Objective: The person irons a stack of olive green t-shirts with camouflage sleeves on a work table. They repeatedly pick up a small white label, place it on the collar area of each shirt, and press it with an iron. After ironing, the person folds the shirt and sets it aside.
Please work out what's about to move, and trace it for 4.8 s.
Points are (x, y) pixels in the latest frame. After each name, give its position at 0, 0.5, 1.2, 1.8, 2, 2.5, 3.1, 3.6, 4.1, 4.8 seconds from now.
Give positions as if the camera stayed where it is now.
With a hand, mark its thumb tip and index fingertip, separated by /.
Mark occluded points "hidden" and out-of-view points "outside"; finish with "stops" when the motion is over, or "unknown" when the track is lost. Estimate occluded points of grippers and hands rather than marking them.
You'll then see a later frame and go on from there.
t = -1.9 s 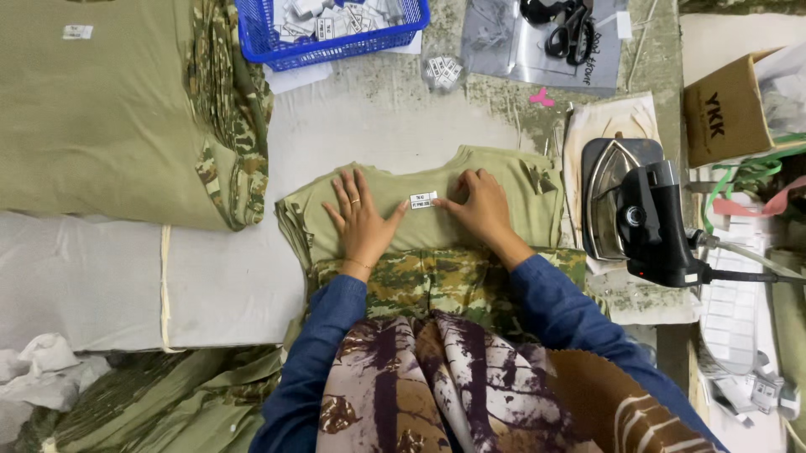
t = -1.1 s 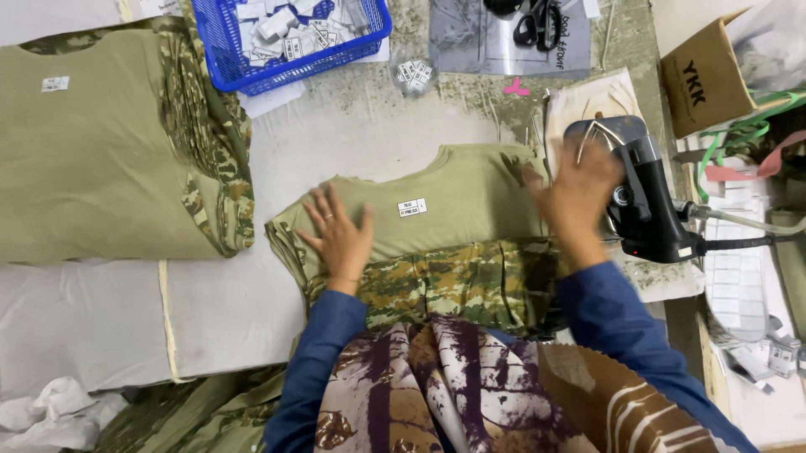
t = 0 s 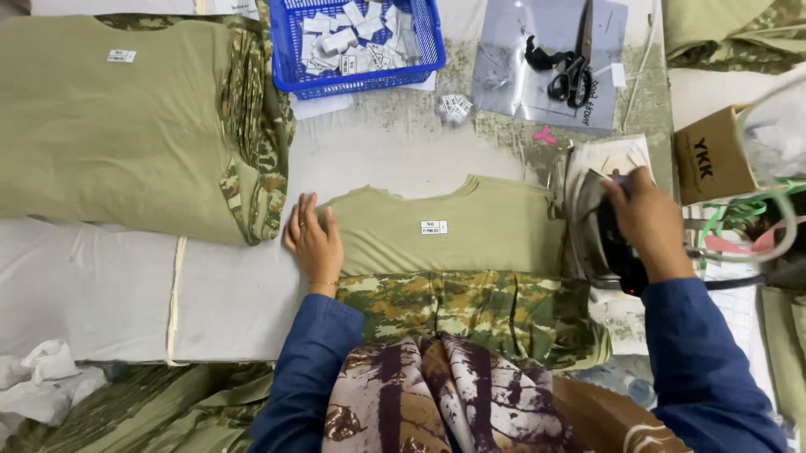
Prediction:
black steam iron: (613, 233) (649, 244) stops
olive green t-shirt with camouflage: (453, 306) (443, 300) (419, 247) (434, 239) (435, 233) stops
left hand: (330, 213)/(314, 197) (402, 263)/(399, 247) (347, 224)/(344, 216) (368, 202)/(353, 205) (365, 201)/(349, 202) (357, 194)/(345, 173) (382, 216)/(360, 187) stops
right hand: (603, 182)/(630, 184) (446, 322)/(454, 312) (473, 247)/(485, 231) (492, 223)/(507, 210) (520, 180)/(521, 183) (502, 179)/(515, 156) (481, 212)/(498, 179) (480, 171)/(503, 151) (455, 109)/(456, 100) (455, 217)/(458, 194)

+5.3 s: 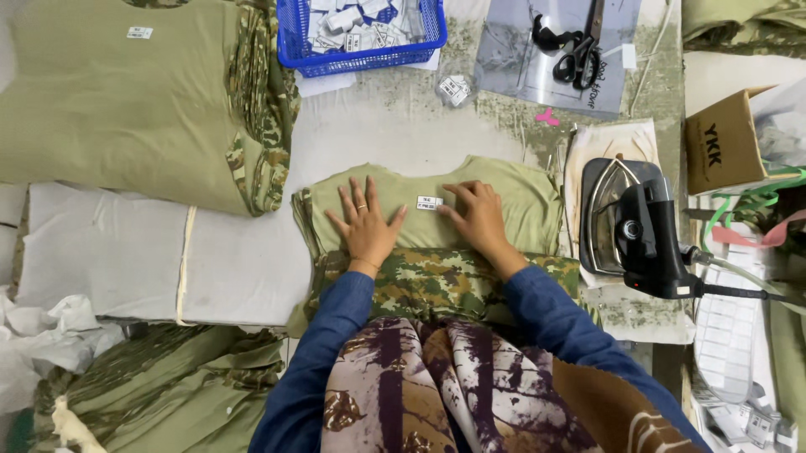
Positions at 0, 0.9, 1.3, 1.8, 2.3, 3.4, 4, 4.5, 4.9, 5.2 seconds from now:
black steam iron: (642, 230) (642, 230) (625, 209) (470, 195) (647, 238) (654, 242) stops
olive green t-shirt with camouflage: (435, 283) (435, 283) (435, 283) (435, 283) (435, 283) (440, 268) (433, 222) stops
left hand: (404, 209)/(370, 179) (390, 194)/(360, 169) (346, 191)/(325, 168) (319, 193)/(309, 175) (382, 224)/(376, 200) (372, 268)/(370, 259) (367, 180)/(354, 177) (408, 204)/(395, 172) stops
right hand: (439, 211)/(445, 190) (489, 195)/(506, 172) (601, 178)/(633, 170) (416, 193)/(433, 166) (639, 189)/(711, 169) (522, 280)/(519, 273) (507, 165)/(513, 161) (459, 89)/(462, 89) (453, 96)/(455, 80) (454, 87)/(455, 84)

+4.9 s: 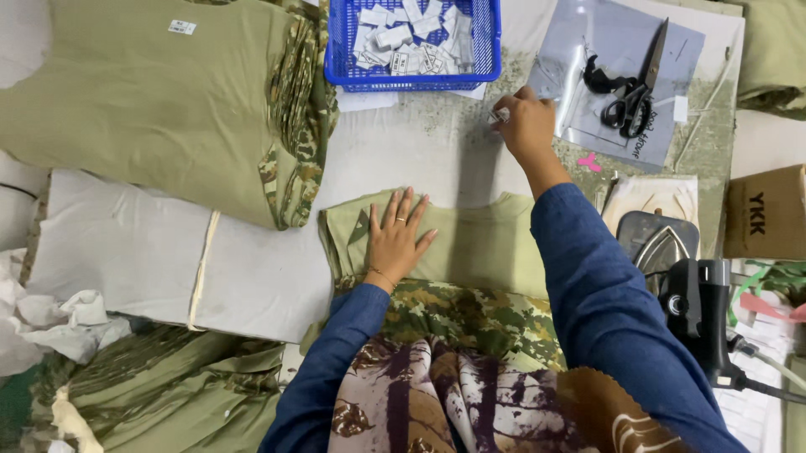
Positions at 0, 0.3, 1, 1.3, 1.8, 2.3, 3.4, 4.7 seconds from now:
black steam iron: (688, 308) (688, 308) (688, 308) (688, 308) (688, 308) (688, 308) (480, 253) (693, 309)
small white label: (501, 115) (496, 118) (478, 262) (478, 262) (476, 248) (475, 248) hidden (479, 260)
left hand: (436, 232)/(427, 197) (434, 232)/(426, 197) (447, 256)/(442, 220) (378, 220)/(346, 194) (463, 248)/(421, 197) (460, 253)/(425, 197) (334, 211)/(329, 195) (408, 326)/(415, 313)
right hand: (495, 125)/(500, 110) (498, 116)/(499, 113) (497, 261)/(505, 243) (539, 237)/(551, 231) (487, 253)/(505, 241) (485, 252)/(503, 241) (426, 258)/(445, 229) (521, 332)/(522, 319)

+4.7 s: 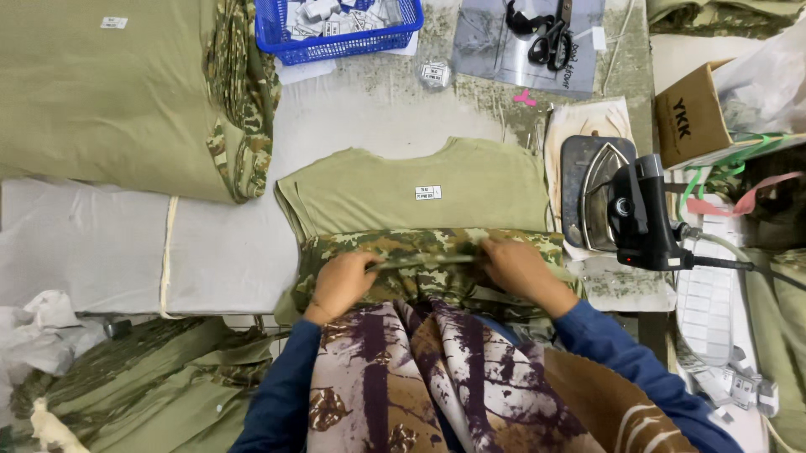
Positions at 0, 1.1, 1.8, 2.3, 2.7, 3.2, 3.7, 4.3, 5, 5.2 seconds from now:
black steam iron: (635, 210) (635, 210) (635, 210) (635, 210) (635, 210) (635, 210) (635, 210) (635, 210) (483, 181) (421, 186)
olive green t-shirt with camouflage: (428, 262) (438, 264) (425, 199) (418, 195) stops
left hand: (375, 273)/(381, 263) (362, 271)/(363, 275) (369, 165)/(354, 160) (392, 191)/(386, 164) (383, 183)/(372, 153) (385, 182)/(372, 151) (415, 194)/(368, 158) (420, 196)/(392, 153) (313, 176)/(306, 159) (297, 182)/(285, 165)
right hand: (487, 268)/(487, 257) (531, 253)/(519, 250) (501, 151)/(502, 147) (470, 145)/(473, 130) (433, 75)/(437, 75) (438, 192)/(436, 179) (441, 198)/(457, 190) (437, 195)/(459, 191) (446, 202)/(453, 170) (385, 202)/(395, 173)

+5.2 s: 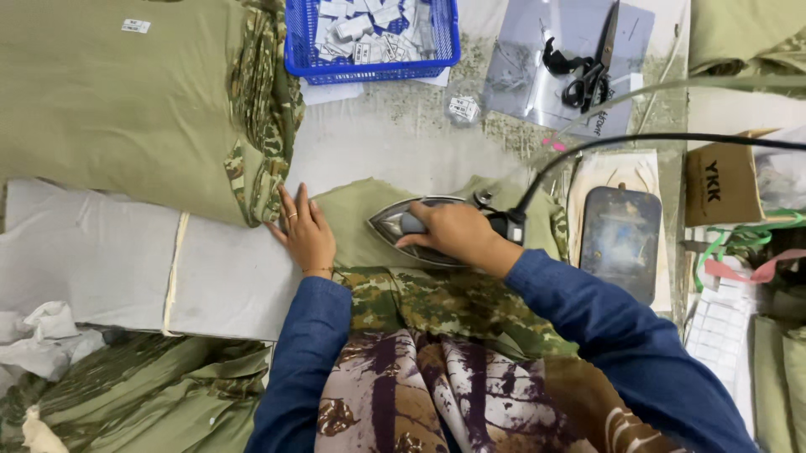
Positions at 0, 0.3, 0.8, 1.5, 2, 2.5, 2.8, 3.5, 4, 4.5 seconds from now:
black steam iron: (447, 232) (592, 237) (683, 274) (683, 274) (683, 274) (683, 274) (683, 274) (683, 274) (683, 274) (672, 259)
small white label: hidden hidden hidden hidden hidden (468, 98) (467, 91) (449, 227) stops
olive green t-shirt with camouflage: (435, 301) (435, 301) (435, 301) (454, 292) (451, 231) (444, 231) stops
left hand: (315, 205)/(304, 186) (315, 203)/(305, 183) (384, 233)/(371, 214) (444, 309)/(432, 284) (388, 200)/(372, 198) (431, 229)/(431, 198) (419, 217)/(406, 183) (439, 233)/(392, 188) (444, 231)/(403, 184) (358, 201)/(336, 175)
right hand: (409, 245)/(420, 213) (567, 199)/(591, 188) (556, 248)/(582, 227) (499, 294)/(491, 278) (538, 209)/(544, 206) (472, 102)/(474, 93) (473, 97)/(474, 90) (466, 229)/(482, 219) (463, 230)/(484, 222) (673, 215)/(703, 227)

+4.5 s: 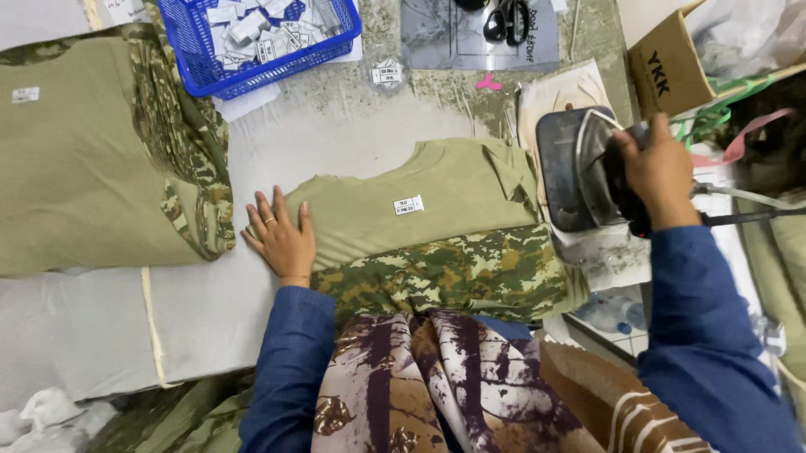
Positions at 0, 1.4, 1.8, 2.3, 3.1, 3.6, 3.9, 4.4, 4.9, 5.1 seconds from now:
small white label: hidden hidden hidden hidden hidden hidden hidden (390, 70) (412, 74) (409, 81)
olive green t-shirt with camouflage: (428, 274) (421, 272) (418, 272) (402, 206) (393, 212) stops
left hand: (305, 206)/(276, 187) (421, 278)/(406, 261) (387, 289)/(386, 276) (327, 190)/(318, 185) (370, 228)/(362, 201) (341, 203)/(315, 180) (346, 205)/(330, 178) (355, 204)/(332, 177) (360, 206)/(348, 181) (360, 206)/(349, 181)
right hand: (617, 132)/(649, 135) (425, 288)/(430, 278) (446, 272)/(443, 255) (470, 165)/(478, 153) (446, 191)/(460, 146) (384, 73)/(387, 73) (388, 82)/(391, 81) (390, 56)/(386, 58) (418, 81)/(421, 69) (415, 91)/(412, 58)

